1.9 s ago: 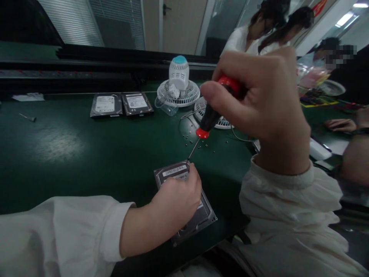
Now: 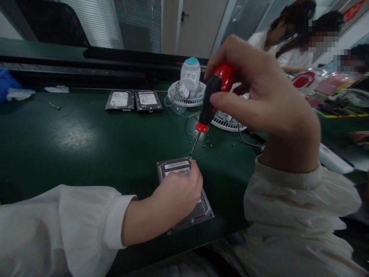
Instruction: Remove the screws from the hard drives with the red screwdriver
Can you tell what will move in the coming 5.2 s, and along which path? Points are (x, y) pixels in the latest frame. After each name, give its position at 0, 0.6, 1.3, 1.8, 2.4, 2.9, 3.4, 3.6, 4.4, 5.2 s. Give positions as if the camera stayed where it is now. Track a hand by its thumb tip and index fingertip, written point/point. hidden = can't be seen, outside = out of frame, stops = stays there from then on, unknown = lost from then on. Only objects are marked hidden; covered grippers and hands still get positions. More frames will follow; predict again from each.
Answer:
red and black screwdriver: (209, 108) (212, 110) (213, 113) (215, 115) (217, 113) (215, 113) (216, 114) stops
right hand: (208, 99)/(214, 86) (208, 104)/(200, 80) (207, 102)/(203, 91) (205, 93)/(213, 93) (207, 87)/(216, 93) (208, 91)/(217, 91) (212, 91)/(215, 91) (212, 92)/(219, 89) (216, 101)/(227, 86) (216, 102)/(221, 85)

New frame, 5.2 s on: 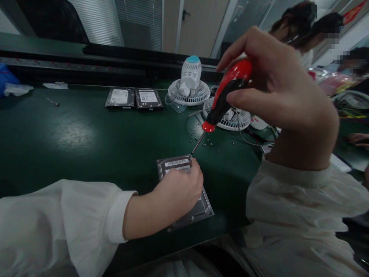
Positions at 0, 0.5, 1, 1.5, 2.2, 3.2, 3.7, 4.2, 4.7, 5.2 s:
right hand: (219, 99)/(223, 82) (214, 90)/(223, 93) (215, 92)/(221, 91) (216, 96)/(222, 85) (217, 110)/(224, 84) (212, 97)/(223, 93) (217, 103)/(219, 91) (217, 95)/(218, 89) (215, 97)/(213, 89) (218, 101)/(215, 82)

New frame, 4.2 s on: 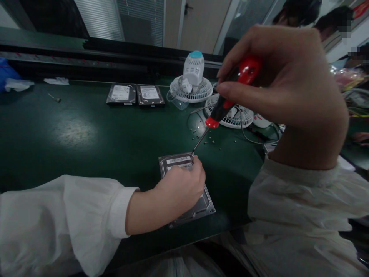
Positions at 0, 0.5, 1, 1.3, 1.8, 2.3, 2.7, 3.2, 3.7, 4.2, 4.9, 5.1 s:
red and black screwdriver: (223, 105) (227, 108) (224, 106) (224, 106) (226, 107) (280, 92) (229, 169) (217, 176) (218, 176) (218, 176) (220, 179) (221, 179)
small metal screw: hidden hidden hidden hidden (192, 155) (192, 155) hidden hidden hidden (192, 152) (193, 138) (193, 137)
left hand: (196, 178)/(200, 166) (196, 178)/(200, 166) (195, 178)/(200, 166) (195, 178)/(200, 166) (196, 178)/(199, 166) (195, 178)/(199, 165) (195, 149)/(195, 142) (192, 150)/(187, 151) (193, 146)/(185, 150) (190, 148)/(183, 153) (194, 135)/(192, 137) (192, 132)/(193, 135)
right hand: (223, 90)/(223, 85) (221, 92)/(218, 84) (225, 96)/(220, 77) (222, 90)/(217, 78) (229, 89)/(217, 87) (294, 78)/(295, 65) (229, 179)/(233, 176) (218, 186)/(215, 175) (217, 185)/(214, 174) (218, 185)/(215, 174) (221, 187)/(217, 177) (222, 187)/(219, 177)

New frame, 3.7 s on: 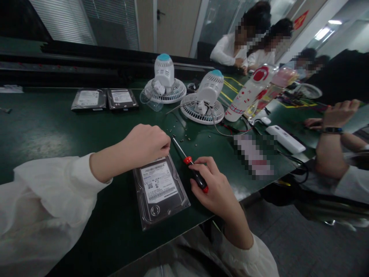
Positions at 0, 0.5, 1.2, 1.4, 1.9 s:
red and black screwdriver: (193, 170) (193, 170) (195, 172) (195, 172) (212, 161)
small metal screw: hidden (167, 150) (170, 137) (169, 137) hidden
left hand: (167, 144)/(160, 150) (164, 146)/(160, 153) (170, 134)/(168, 136) (167, 132)/(169, 134) (181, 132)/(176, 135)
right hand: (193, 179)/(189, 168) (193, 179)/(190, 168) (196, 180)/(191, 171) (197, 180)/(193, 171) (218, 168)/(218, 163)

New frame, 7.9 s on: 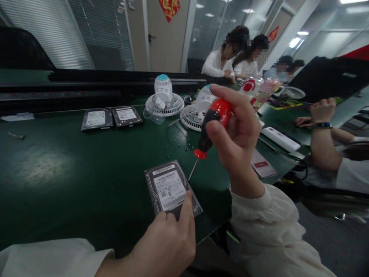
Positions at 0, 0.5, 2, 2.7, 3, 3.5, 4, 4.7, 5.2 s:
red and black screwdriver: (207, 136) (200, 135) (209, 137) stops
left hand: (186, 225)/(193, 201) (185, 225)/(192, 202) (196, 227)/(194, 203) stops
right hand: (210, 126)/(212, 86) (190, 136)/(195, 86) (203, 135)/(219, 102) (219, 131)/(220, 90) (215, 129)/(220, 90) (225, 124)/(227, 90) (208, 131)/(218, 92) (230, 129)/(224, 88) (215, 132)/(221, 93)

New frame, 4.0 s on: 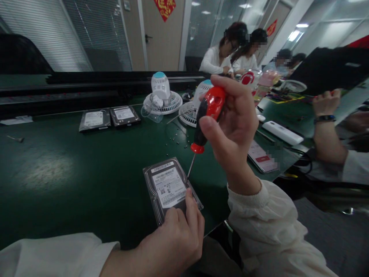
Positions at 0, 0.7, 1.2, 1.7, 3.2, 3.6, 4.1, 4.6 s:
right hand: (203, 122)/(211, 79) (225, 118)/(217, 75) (210, 122)/(214, 80) (200, 123)/(211, 80) (218, 124)/(217, 76) (217, 123)/(223, 84) (202, 123)/(217, 80) (216, 122)/(228, 76)

